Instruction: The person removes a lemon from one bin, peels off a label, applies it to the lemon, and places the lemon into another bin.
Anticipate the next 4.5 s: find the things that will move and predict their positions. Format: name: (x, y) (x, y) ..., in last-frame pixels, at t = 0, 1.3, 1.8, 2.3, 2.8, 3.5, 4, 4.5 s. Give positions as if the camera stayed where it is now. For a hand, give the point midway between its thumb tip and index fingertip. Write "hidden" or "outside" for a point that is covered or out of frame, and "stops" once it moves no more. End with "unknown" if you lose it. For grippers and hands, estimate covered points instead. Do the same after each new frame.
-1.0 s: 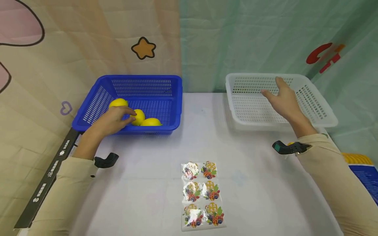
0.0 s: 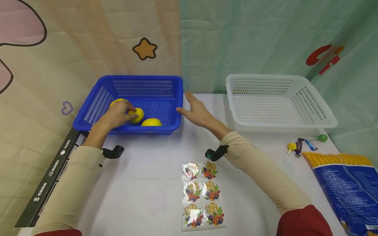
yellow lemon: (137, 115) (141, 109) (146, 107) (161, 109) (179, 114) (203, 124) (205, 134) (202, 137)
left hand: (135, 114) (135, 107) (141, 107) (155, 109) (173, 114) (197, 123) (202, 133) (198, 136)
right hand: (181, 99) (175, 103) (175, 104) (175, 106) (180, 112) (204, 124) (207, 134) (203, 137)

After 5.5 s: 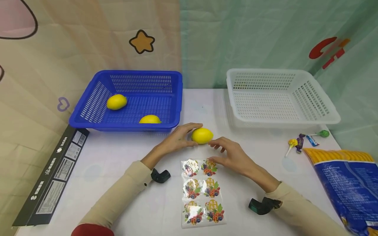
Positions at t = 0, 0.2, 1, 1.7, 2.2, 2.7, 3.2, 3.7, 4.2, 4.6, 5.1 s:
yellow lemon: (203, 136) (205, 141) (205, 141) (205, 141) (205, 141) (205, 141) (205, 141) (203, 146) (204, 140) stops
sheet of fruit stickers: (202, 193) (202, 193) (200, 179) (199, 175) (199, 178) (202, 201) stops
fruit-print sticker: (191, 168) (191, 168) (195, 156) (195, 153) (195, 154) (199, 146) (198, 143) (199, 142) (202, 139) (202, 138) (202, 141)
fruit-print sticker: (209, 167) (209, 167) (213, 158) (213, 156) (214, 159) (212, 177) stops
left hand: (199, 136) (200, 136) (201, 138) (196, 148) (196, 149) (194, 143) (192, 140) (193, 139) (195, 136) (195, 135) (198, 136)
right hand: (208, 153) (205, 163) (206, 160) (207, 158) (208, 156) (208, 168) (216, 141) (197, 146) (196, 141) stops

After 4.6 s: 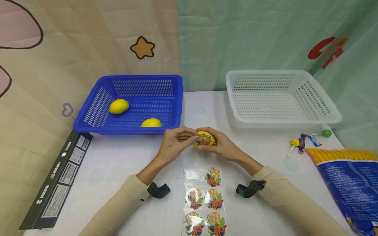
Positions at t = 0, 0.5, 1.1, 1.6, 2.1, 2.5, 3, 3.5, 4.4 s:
yellow lemon: (204, 140) (204, 142) (204, 143) (204, 142) (207, 142) (208, 144) (209, 140) (210, 139) (212, 133)
fruit-print sticker: (203, 140) (203, 143) (203, 144) (204, 143) (207, 142) (207, 144) (209, 141) (209, 140) (212, 133)
left hand: (196, 137) (199, 137) (199, 140) (199, 137) (203, 141) (205, 146) (208, 144) (209, 142) (212, 134)
right hand: (196, 140) (195, 142) (195, 145) (195, 143) (197, 143) (201, 146) (203, 142) (219, 134) unknown

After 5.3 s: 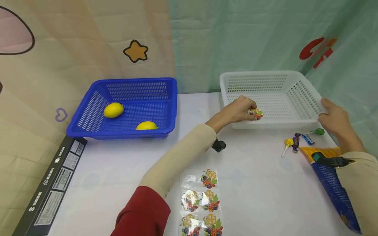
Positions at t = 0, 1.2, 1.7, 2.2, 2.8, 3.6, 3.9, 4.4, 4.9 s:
yellow lemon: (254, 114) (243, 115) stops
yellow lemon: (146, 127) (146, 127) (146, 127) (146, 127) (146, 127) (146, 127) (148, 125) (148, 123) (147, 118)
fruit-print sticker: (256, 114) (246, 116) stops
left hand: (255, 115) (246, 109) (221, 116) (190, 120) (143, 116) (144, 125) (146, 125) (147, 122) (145, 117)
right hand: (326, 105) (325, 104) (325, 104) (326, 105) (290, 90) (188, 106) (170, 112) stops

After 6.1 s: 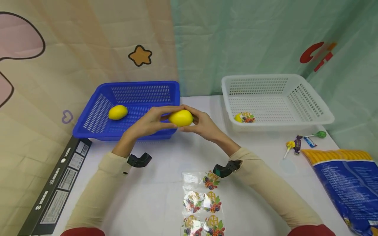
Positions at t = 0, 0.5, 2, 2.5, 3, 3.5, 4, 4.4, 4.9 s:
yellow lemon: (181, 118) (198, 117) (202, 137) stops
sheet of fruit stickers: (202, 205) (202, 205) (202, 205) (202, 205) (202, 205) (203, 198) (202, 195) (203, 185) (199, 167)
fruit-print sticker: (211, 180) (211, 180) (211, 180) (211, 180) (211, 180) (208, 172) (209, 170) (208, 162) (208, 147)
left hand: (178, 118) (195, 116) (201, 137) (200, 139) (201, 139) (204, 143) (207, 155) (206, 157) (206, 142)
right hand: (180, 116) (197, 116) (204, 137) (217, 150) (211, 178) (210, 173) (210, 171) (211, 160) (208, 165)

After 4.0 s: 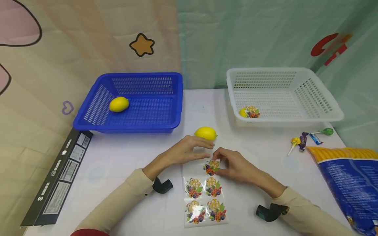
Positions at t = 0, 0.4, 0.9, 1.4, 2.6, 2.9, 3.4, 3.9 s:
sheet of fruit stickers: (204, 191) (205, 182) (202, 164) (203, 162) (202, 188) stops
fruit-print sticker: (212, 167) (211, 158) (212, 143) (212, 142) (208, 131) stops
left hand: (210, 152) (209, 154) (209, 138) (209, 135) (201, 127) stops
right hand: (213, 167) (214, 157) (211, 161) (211, 160) (222, 136) (204, 138) (200, 135) (200, 133)

